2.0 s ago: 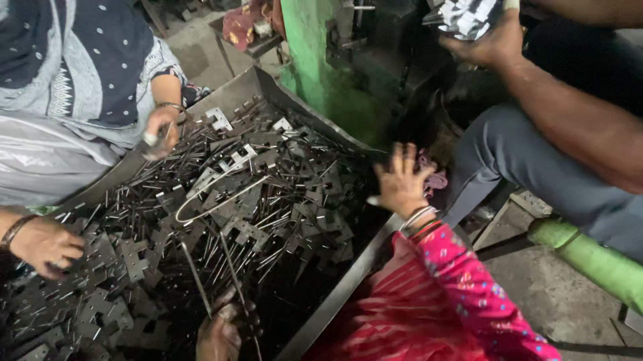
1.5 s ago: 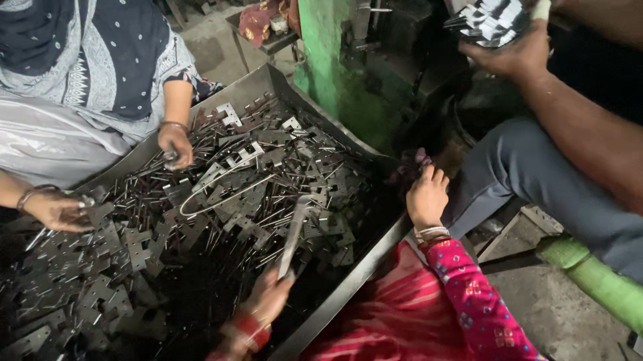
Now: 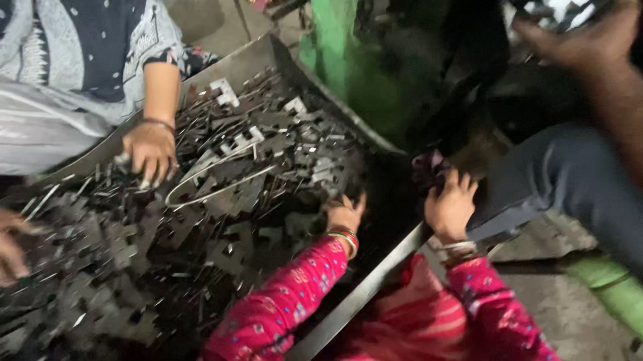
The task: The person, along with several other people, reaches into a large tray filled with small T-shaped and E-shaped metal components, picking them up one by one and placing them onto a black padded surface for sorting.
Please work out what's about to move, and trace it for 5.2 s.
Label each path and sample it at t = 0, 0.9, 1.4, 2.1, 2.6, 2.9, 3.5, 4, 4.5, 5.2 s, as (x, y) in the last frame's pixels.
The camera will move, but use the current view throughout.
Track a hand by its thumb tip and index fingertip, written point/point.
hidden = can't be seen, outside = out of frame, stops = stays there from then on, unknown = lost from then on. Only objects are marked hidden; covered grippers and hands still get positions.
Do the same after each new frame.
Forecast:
bent wire tongs with hooked tip: hidden (310, 234) (311, 256) (229, 251) (289, 282) (242, 307) (183, 267) (214, 278) (210, 274) (289, 239)
maroon rag: (430, 170) (430, 171) (429, 172) (433, 172) (435, 169) (436, 169) (438, 169) (434, 186) stops
notched metal hinge: hidden hidden hidden hidden hidden hidden hidden hidden (268, 272) (255, 251)
left hand: (355, 207)/(360, 191) (271, 248)/(280, 215) (301, 253)/(314, 231) (196, 287)/(205, 254) (304, 267)/(293, 275) (228, 300)/(250, 276) (149, 297)/(155, 257) (210, 316)/(193, 301) (216, 314)/(202, 297) (289, 230)/(250, 206)
right hand: (432, 192)/(450, 172) (434, 191)/(450, 174) (433, 192)/(449, 173) (420, 186)/(434, 180) (422, 182)/(432, 178) (420, 183)/(431, 180) (410, 181)/(433, 177) (342, 241)/(360, 218) (298, 243)/(301, 233) (345, 221)/(340, 222)

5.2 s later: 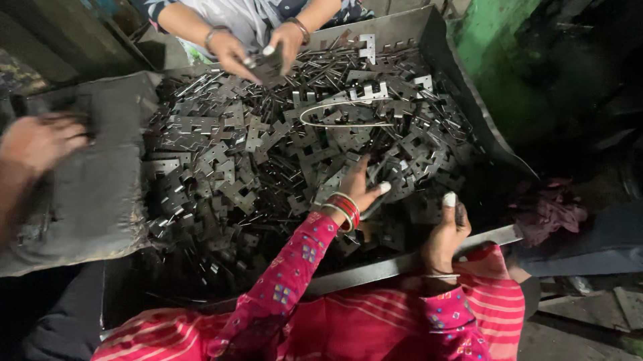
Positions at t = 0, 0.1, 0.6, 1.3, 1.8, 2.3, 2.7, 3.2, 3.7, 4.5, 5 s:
notched metal hinge: (377, 180) (352, 181) (220, 199) (2, 227) (2, 227) (2, 227) hidden hidden hidden hidden hidden
notched metal hinge: hidden hidden hidden (232, 220) (227, 213) (136, 185) (44, 211) stops
notched metal hinge: hidden hidden hidden hidden hidden hidden hidden hidden hidden (250, 207) (149, 171)
left hand: (391, 183)/(368, 148) (372, 200)/(368, 174) (238, 229)/(235, 216) (257, 222)/(258, 214) (258, 215)/(249, 186) (165, 204)/(143, 181) (142, 187)/(123, 168) (252, 226)/(248, 212) (269, 241)/(261, 228) (262, 214)/(261, 191) (157, 201)/(149, 194)
right hand: (449, 198)/(443, 198) (449, 196)/(441, 195) (343, 235)/(351, 217) (342, 245)/(349, 229) (372, 205)/(365, 203) (319, 235)/(331, 222) (359, 236)/(372, 222) (401, 224)/(398, 206) (312, 228)/(306, 220) (336, 219)/(330, 210) (334, 236)/(346, 215)

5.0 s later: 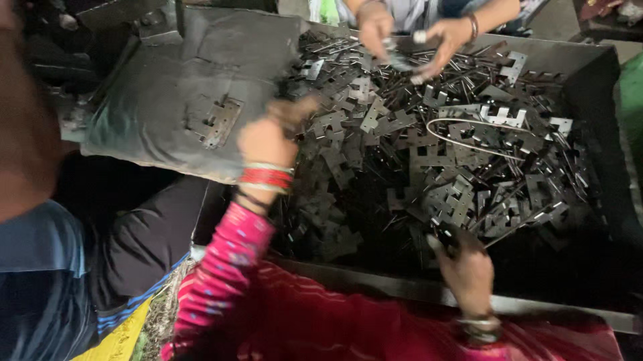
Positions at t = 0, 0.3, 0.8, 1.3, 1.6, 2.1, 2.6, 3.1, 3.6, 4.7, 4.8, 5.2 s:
notched metal hinge: (289, 112) (212, 102) (205, 105) (198, 108) (198, 108) hidden hidden hidden hidden hidden hidden hidden
notched metal hinge: hidden hidden hidden (366, 188) (352, 166) (398, 227) (215, 105) (212, 117) hidden hidden hidden hidden
notched metal hinge: hidden hidden hidden hidden hidden hidden hidden hidden (370, 172) (363, 159) (304, 129) (219, 108)
left hand: (280, 142)/(277, 133) (203, 106)/(193, 96) (340, 227)/(342, 221) (355, 171)/(360, 154) (351, 156)/(350, 147) (392, 238)/(394, 218) (217, 115)/(210, 102) (342, 183)/(341, 172) (358, 156)/(362, 131) (353, 179)/(344, 179) (303, 150)/(300, 150) (279, 120)/(271, 107)
right hand: (432, 242)/(448, 227) (437, 259)/(455, 247) (556, 242)/(533, 230) (373, 238)/(374, 230) (412, 215)/(415, 209) (416, 222)/(405, 215) (421, 203)/(444, 204) (524, 239)/(528, 212) (389, 207)/(394, 198) (422, 213)/(437, 204) (429, 215)/(446, 205) (430, 210)/(445, 202)

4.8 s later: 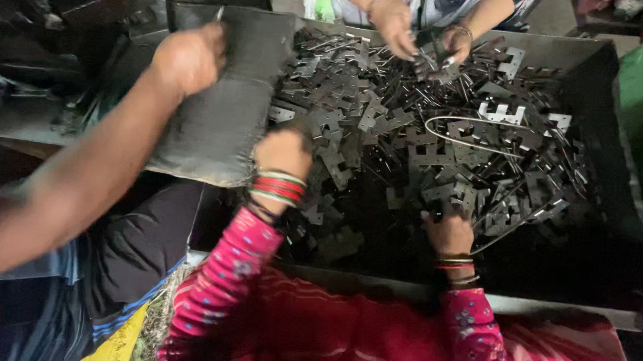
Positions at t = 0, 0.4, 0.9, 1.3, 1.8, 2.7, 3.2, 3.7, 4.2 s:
notched metal hinge: (294, 130) (207, 113) (207, 113) (207, 113) (207, 113) (207, 113) hidden hidden hidden
notched metal hinge: hidden hidden hidden hidden (382, 185) (303, 136) (197, 102) (214, 108) hidden
left hand: (296, 152)/(293, 151) (270, 122)/(261, 109) (334, 172)/(335, 162) (339, 173)/(345, 162) (380, 177)/(380, 170) (304, 163)/(302, 158) (208, 105)/(182, 85) (357, 244)/(357, 233) (361, 175)/(368, 175)
right hand: (425, 212)/(442, 201) (426, 207)/(441, 198) (542, 222)/(486, 204) (392, 226)/(395, 221) (439, 212)/(430, 205) (435, 203)/(451, 196) (487, 216)/(487, 202) (500, 228)/(490, 206) (373, 218)/(377, 215)

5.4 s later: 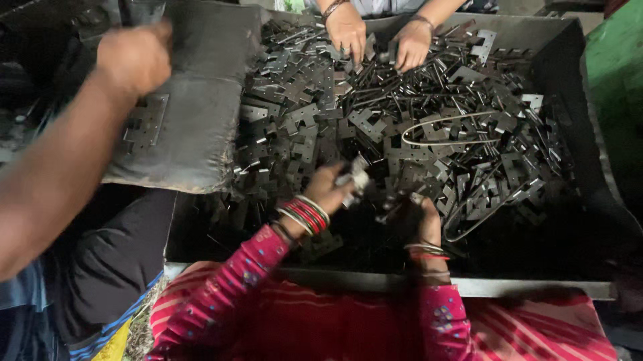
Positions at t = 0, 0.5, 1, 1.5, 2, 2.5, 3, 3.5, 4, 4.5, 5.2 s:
notched metal hinge: (354, 180) (254, 104) (192, 113) hidden hidden hidden hidden hidden hidden hidden hidden
notched metal hinge: hidden hidden hidden hidden hidden hidden (344, 163) (372, 188) (227, 102) (196, 111) hidden
left hand: (357, 182)/(357, 169) (253, 136)/(248, 135) (324, 182)/(318, 187) (327, 194)/(328, 186) (326, 170)/(327, 150) (335, 176)/(334, 166) (345, 174)/(335, 162) (361, 202)/(364, 185) (230, 114)/(227, 110) (322, 170)/(319, 175) (352, 176)/(348, 149)
right hand: (421, 196)/(405, 193) (401, 210)/(412, 191) (429, 199)/(439, 192) (415, 195)/(399, 204) (360, 214)/(366, 206) (410, 224)/(416, 211) (410, 233)/(413, 220) (398, 194)/(402, 182) (398, 186)/(422, 172) (436, 190)/(443, 180) (348, 214)/(354, 211)

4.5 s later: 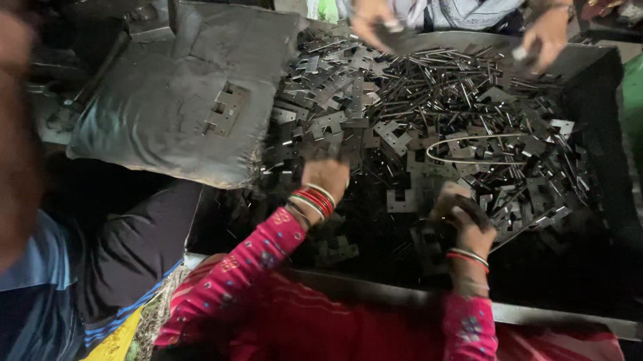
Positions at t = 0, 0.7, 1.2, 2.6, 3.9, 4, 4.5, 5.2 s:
notched metal hinge: hidden (368, 183) (371, 185) (221, 109) stops
notched metal hinge: hidden hidden hidden hidden (373, 177) (339, 151) (211, 83) (192, 105)
left hand: (342, 175)/(338, 179) (372, 183)/(370, 156) (370, 176)/(363, 181) (316, 174)/(317, 165) (359, 194)/(359, 182) (324, 160)/(320, 159) (226, 92)/(216, 75) (357, 252)/(354, 235)
right hand: (454, 203)/(461, 194) (363, 220)/(369, 218) (427, 207)/(406, 197) (443, 207)/(434, 203) (390, 204)/(388, 196) (396, 201)/(413, 185) (408, 204)/(425, 184) (435, 213)/(429, 202)

